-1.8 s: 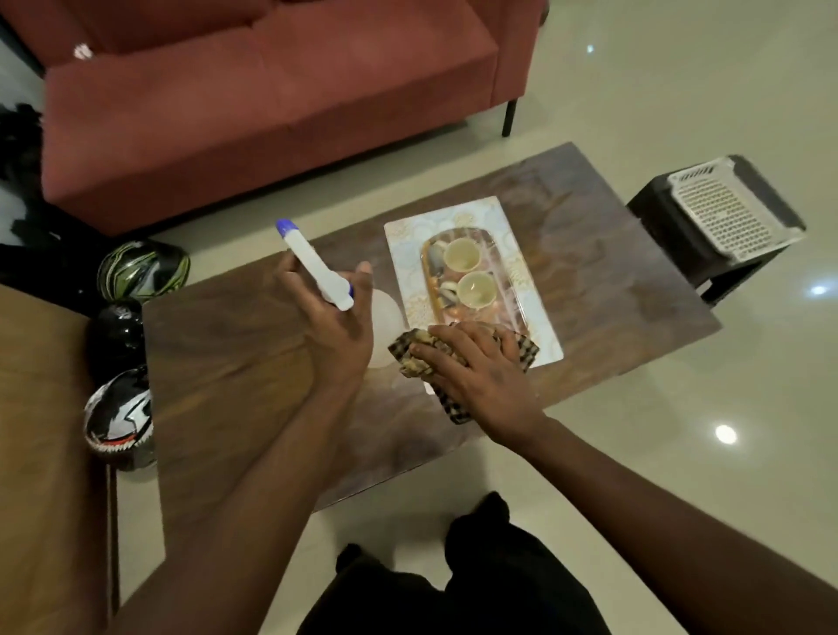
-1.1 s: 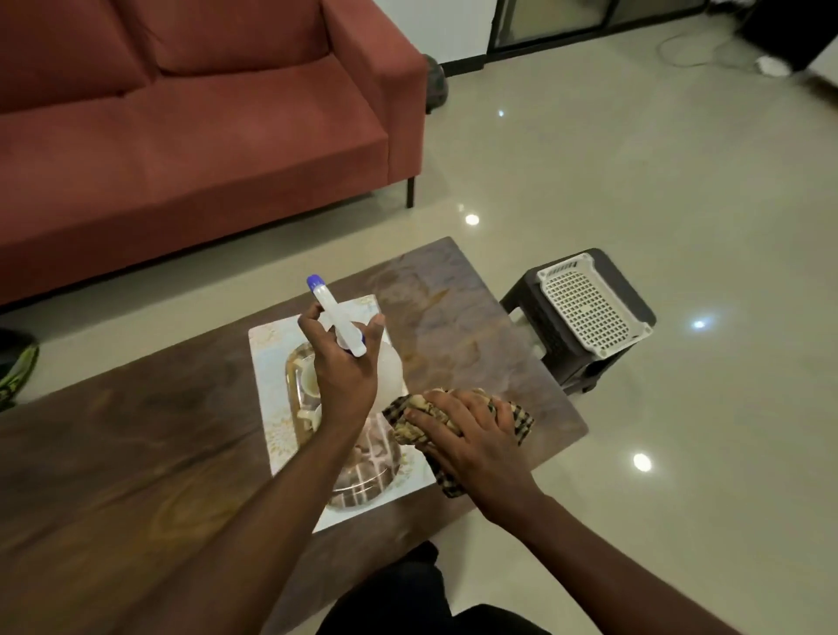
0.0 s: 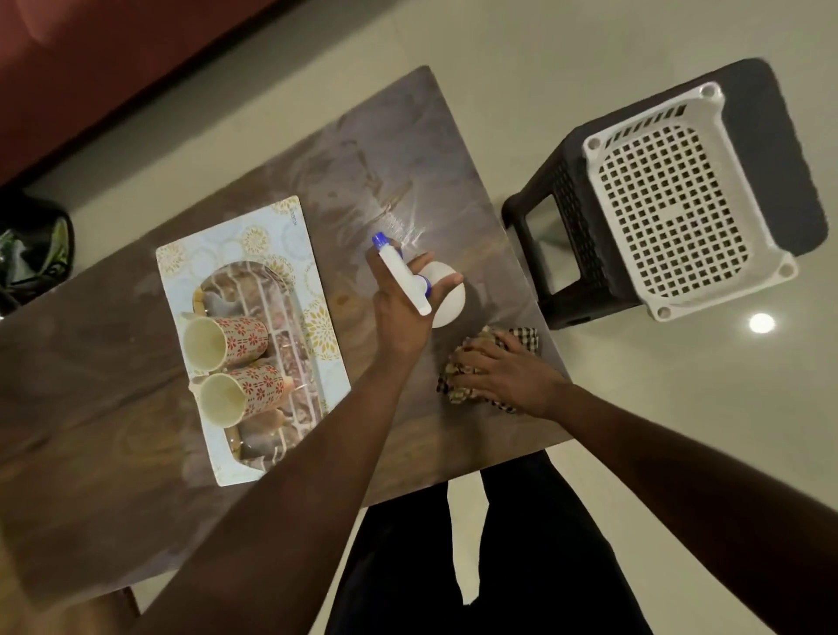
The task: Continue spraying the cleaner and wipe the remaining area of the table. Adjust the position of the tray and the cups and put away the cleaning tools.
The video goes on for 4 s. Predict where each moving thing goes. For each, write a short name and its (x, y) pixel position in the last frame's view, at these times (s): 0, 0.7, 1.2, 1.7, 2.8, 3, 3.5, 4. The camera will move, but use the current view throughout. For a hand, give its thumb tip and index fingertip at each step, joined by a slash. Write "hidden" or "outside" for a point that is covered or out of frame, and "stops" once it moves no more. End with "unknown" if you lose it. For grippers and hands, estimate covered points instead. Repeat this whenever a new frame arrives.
white spray bottle with blue nozzle: (433, 291) (452, 287) stops
checkered cloth: (487, 367) (516, 359) stops
pale floral placemat: (253, 340) (253, 340) (253, 340) (253, 340) (235, 366) (208, 380) (185, 391) (185, 390)
brick-patterned serving tray: (262, 364) (262, 364) (262, 364) (262, 364) (242, 374) (215, 382) (195, 382) (198, 381)
cream mug with red flowers: (223, 342) (223, 342) (223, 342) (223, 342) (214, 346) (177, 368) (165, 397) (167, 396)
cream mug with red flowers: (238, 394) (238, 394) (238, 394) (238, 394) (261, 390) (240, 388) (224, 372) (226, 371)
left hand: (456, 282)/(398, 254) (366, 354)/(320, 312) (173, 441)/(154, 415) (170, 404)/(161, 387) (175, 400)/(181, 396) (167, 440)/(175, 438) (207, 459)/(205, 462) (213, 459)/(212, 465)
right hand: (483, 390)/(456, 376) (402, 451)/(393, 419) (168, 486)/(185, 451) (182, 427)/(207, 402) (285, 362)/(282, 331) (257, 344)/(236, 320) (210, 330)/(164, 322) (205, 332)/(170, 323)

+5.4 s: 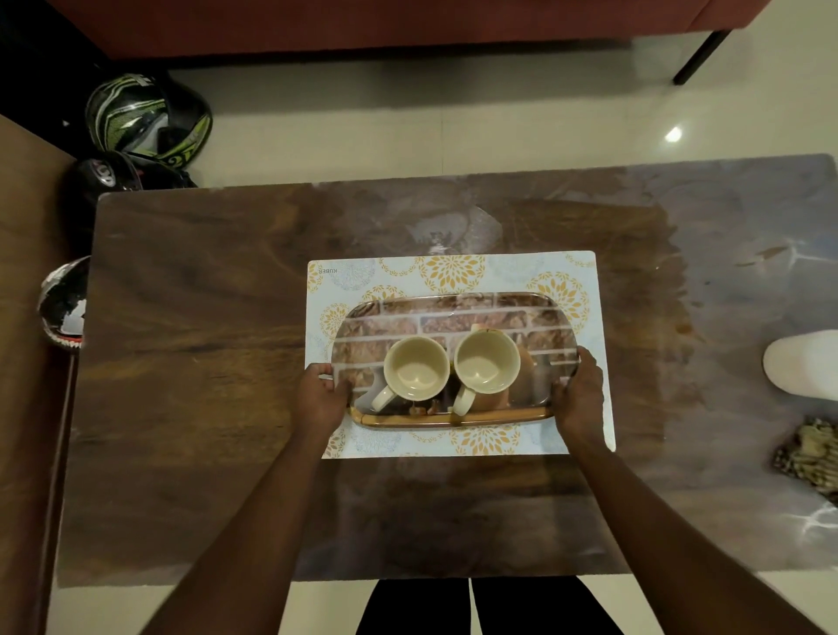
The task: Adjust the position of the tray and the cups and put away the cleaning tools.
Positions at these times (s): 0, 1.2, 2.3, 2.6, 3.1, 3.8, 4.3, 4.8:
white spray bottle with blue nozzle: (805, 364) (805, 364) (805, 364) (805, 364) (805, 364) (805, 364) (805, 364) (772, 351)
checkered cloth: (811, 457) (811, 457) (811, 457) (811, 457) (811, 457) (811, 457) (811, 457) (792, 447)
brick-patterned serving tray: (454, 360) (455, 365) (455, 365) (455, 365) (456, 362) (448, 359) (409, 354) (409, 354)
cream mug with red flowers: (416, 368) (411, 363) (416, 371) (413, 368) (417, 365) (409, 359) (389, 359) (389, 359)
cream mug with red flowers: (486, 361) (490, 353) (496, 362) (502, 364) (507, 363) (496, 359) (466, 357) (466, 357)
left hand: (350, 380)/(337, 377) (416, 390)/(445, 332) (427, 408)/(441, 338) (393, 368)/(376, 316) (341, 375)/(332, 357) (349, 330)/(339, 309) (796, 335)/(783, 279) outside
right hand: (563, 383)/(571, 356) (499, 373)/(445, 352) (500, 382)/(468, 382) (517, 353)/(496, 320) (565, 361)/(574, 333) (560, 367)/(577, 337) (784, 441)/(792, 415) (801, 494)/(819, 437)

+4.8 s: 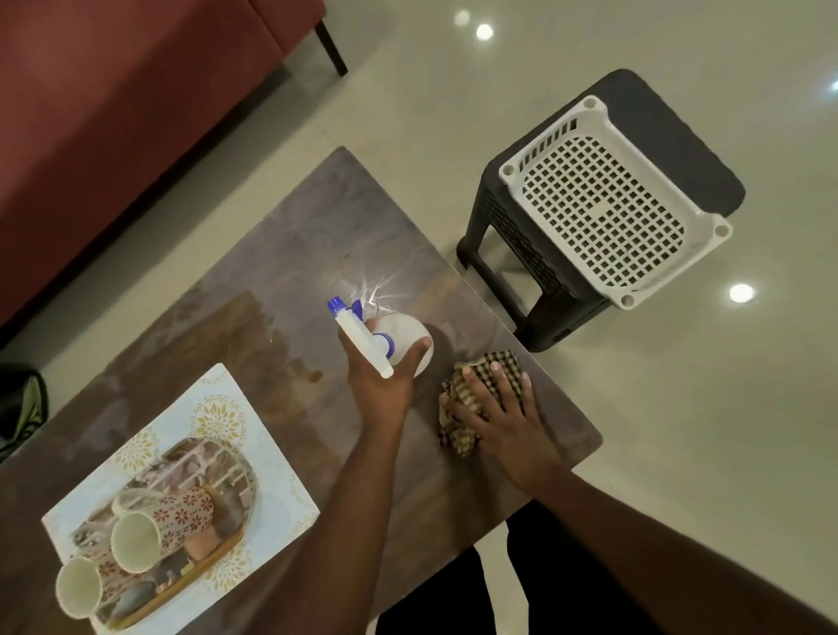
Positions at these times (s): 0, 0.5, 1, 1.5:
white spray bottle with blue nozzle: (390, 344) (402, 338) (575, 139) (577, 160)
checkered cloth: (477, 397) (478, 393) (614, 229) (619, 244)
left hand: (431, 342)/(364, 322) (436, 321)/(404, 298) (633, 109)/(597, 103) (646, 151)/(591, 144)
right hand: (476, 450)/(449, 399) (489, 433)/(460, 389) (633, 259)/(605, 216) (631, 273)/(603, 228)

